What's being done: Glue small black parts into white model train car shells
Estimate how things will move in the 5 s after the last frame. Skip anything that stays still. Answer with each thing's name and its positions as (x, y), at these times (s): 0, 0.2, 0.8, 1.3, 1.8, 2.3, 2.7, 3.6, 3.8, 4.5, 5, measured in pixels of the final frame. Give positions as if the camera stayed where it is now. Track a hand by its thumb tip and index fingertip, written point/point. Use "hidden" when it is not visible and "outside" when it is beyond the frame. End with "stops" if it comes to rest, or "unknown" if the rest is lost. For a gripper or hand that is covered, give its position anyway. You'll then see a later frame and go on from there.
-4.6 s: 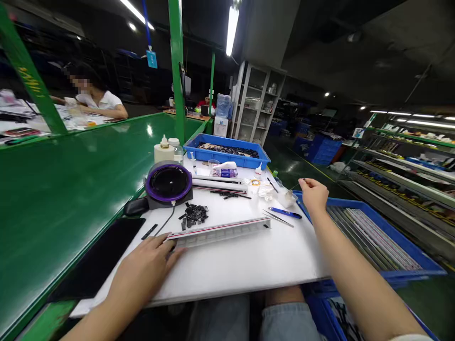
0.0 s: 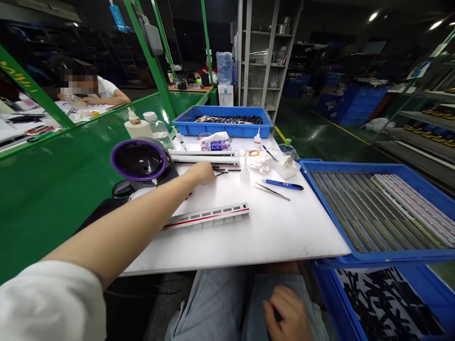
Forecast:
white model train car shell with red stripe: (200, 217) (200, 217) (200, 217) (200, 217) (200, 217) (188, 220) (186, 220) (170, 231) stops
small black plastic part: hidden hidden (229, 310) outside (249, 223) (242, 212) (243, 211) hidden hidden hidden hidden
small black plastic part: hidden hidden hidden hidden (200, 263) (223, 233) (223, 231) (231, 262) (208, 289) outside (267, 220)
left hand: (219, 177)/(214, 175) (197, 190)/(202, 187) (219, 317)/(226, 330) outside (197, 269)/(203, 271) (217, 234)/(223, 237) (217, 233)/(222, 237) (218, 262)/(228, 260) (198, 288)/(207, 271) outside/(187, 328) (174, 188)/(173, 191)
right hand: (271, 300)/(275, 318) (268, 301)/(271, 318) (236, 295)/(233, 295) outside (254, 227)/(251, 230) (246, 217)/(245, 218) (247, 220)/(244, 216) (238, 287)/(235, 263) outside/(201, 308) outside (270, 223)/(267, 221)

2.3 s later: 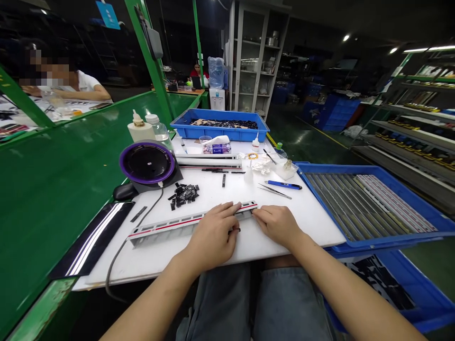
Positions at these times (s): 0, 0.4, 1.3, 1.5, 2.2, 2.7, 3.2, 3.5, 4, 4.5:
white model train car shell with red stripe: (195, 223) (194, 222) (202, 226) (202, 226) (202, 226) (202, 226) (210, 222) (233, 220) (233, 223) (227, 220)
small black plastic part: (238, 230) (238, 228) (255, 252) (244, 273) (250, 329) (276, 216) (274, 219) (270, 237) (189, 245) hidden
left hand: (233, 231)/(238, 234) (233, 230)/(237, 234) (244, 252)/(254, 249) (238, 271)/(240, 259) (243, 325)/(231, 307) (188, 189)/(186, 193) (165, 241)/(165, 216) (198, 231)/(194, 210) (177, 250)/(176, 218) (173, 249)/(177, 220)
right hand: (257, 215)/(254, 216) (257, 217)/(252, 214) (264, 273)/(257, 254) (250, 322)/(237, 291) (265, 307)/(255, 321) (280, 219)/(276, 218) (280, 224)/(275, 221) (276, 244)/(270, 240) (198, 246)/(192, 248) (186, 253)/(180, 246)

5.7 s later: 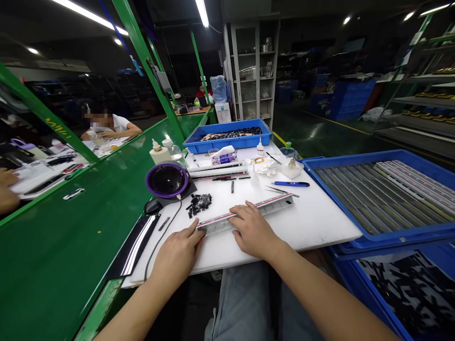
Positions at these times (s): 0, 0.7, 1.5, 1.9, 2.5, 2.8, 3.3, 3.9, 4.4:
white model train car shell with red stripe: (245, 214) (236, 213) (238, 212) (240, 213) stops
small white glue bottle: (255, 180) (255, 180) (214, 183) (226, 188) (209, 211) (208, 212) (209, 211) stops
left hand: (203, 238)/(204, 233) (198, 232)/(202, 227) (207, 227)/(202, 229) stops
right hand: (235, 232)/(229, 225) (258, 180)/(260, 170) (208, 181)/(208, 172) (212, 187)/(213, 195) (194, 210)/(200, 219) (192, 210)/(199, 220) (193, 210)/(199, 219) (195, 209)/(205, 220) (195, 207)/(208, 219)

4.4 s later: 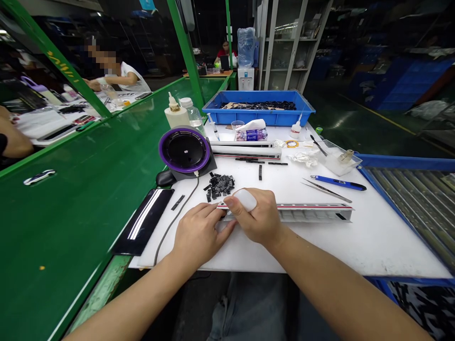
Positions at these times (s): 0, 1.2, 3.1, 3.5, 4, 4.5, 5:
white model train car shell with red stripe: (284, 213) (278, 213) (271, 213) (273, 213) (275, 216) (278, 217) (279, 216)
small white glue bottle: (244, 200) (296, 156) (284, 170) stops
thin metal applicator rod: hidden hidden (375, 132) (366, 129) (238, 209) (222, 221) (223, 222)
right hand: (227, 198)/(242, 215) (297, 152)/(291, 148) (409, 109)/(414, 123) (401, 111)/(410, 124) (251, 196)/(252, 200) (230, 217)/(229, 220) (225, 219)/(224, 221)

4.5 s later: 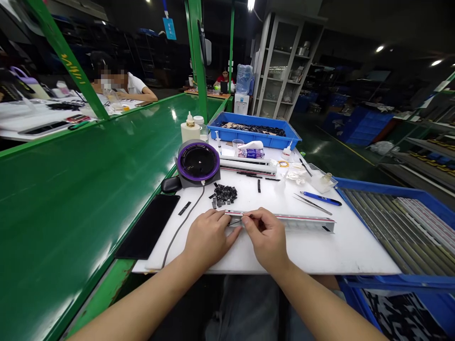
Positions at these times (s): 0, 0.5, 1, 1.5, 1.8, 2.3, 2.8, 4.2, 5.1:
white model train car shell with red stripe: (279, 223) (279, 222) (274, 220) (273, 220) (275, 221) (274, 215) (258, 214) (232, 212) (233, 210)
small white glue bottle: (280, 187) (280, 187) (280, 187) (280, 187) (280, 187) (280, 187) (280, 187) (299, 174) (312, 187)
thin metal applicator rod: (237, 222) (239, 222) (320, 173) (332, 168) hidden hidden hidden hidden hidden
left hand: (238, 226)/(230, 224) (235, 224)/(230, 223) (238, 225)/(229, 223) (237, 223)/(229, 223) (237, 224)/(228, 223) (232, 223)/(222, 218) (221, 221)/(208, 216) (276, 208)/(279, 209) (281, 206)/(281, 209)
right hand: (245, 218)/(243, 221) (241, 219)/(239, 221) (331, 170)/(328, 172) (341, 162)/(341, 164) (334, 195)/(332, 188) (320, 222)/(318, 206) (302, 220)/(301, 206) (300, 176)/(295, 170) (309, 179)/(301, 189)

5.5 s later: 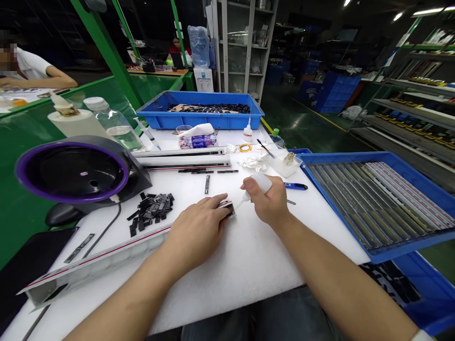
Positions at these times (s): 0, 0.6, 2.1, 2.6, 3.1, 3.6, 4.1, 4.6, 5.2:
white model train car shell with red stripe: (142, 246) (142, 247) (147, 248) (144, 249) (142, 251) (136, 253) (132, 251) (142, 248) (136, 252)
small white glue bottle: (258, 186) (257, 184) (259, 182) (279, 171) (273, 156) (239, 176) stops
thin metal applicator rod: hidden hidden hidden hidden hidden hidden (288, 154) (304, 145) (246, 194)
right hand: (244, 179)/(243, 192) (243, 179)/(243, 195) (244, 177)/(249, 195) (283, 153)/(265, 173) (269, 156)/(267, 149) (239, 183)/(236, 172) (291, 148)/(295, 147) (314, 133)/(314, 143) (253, 174)/(260, 182)

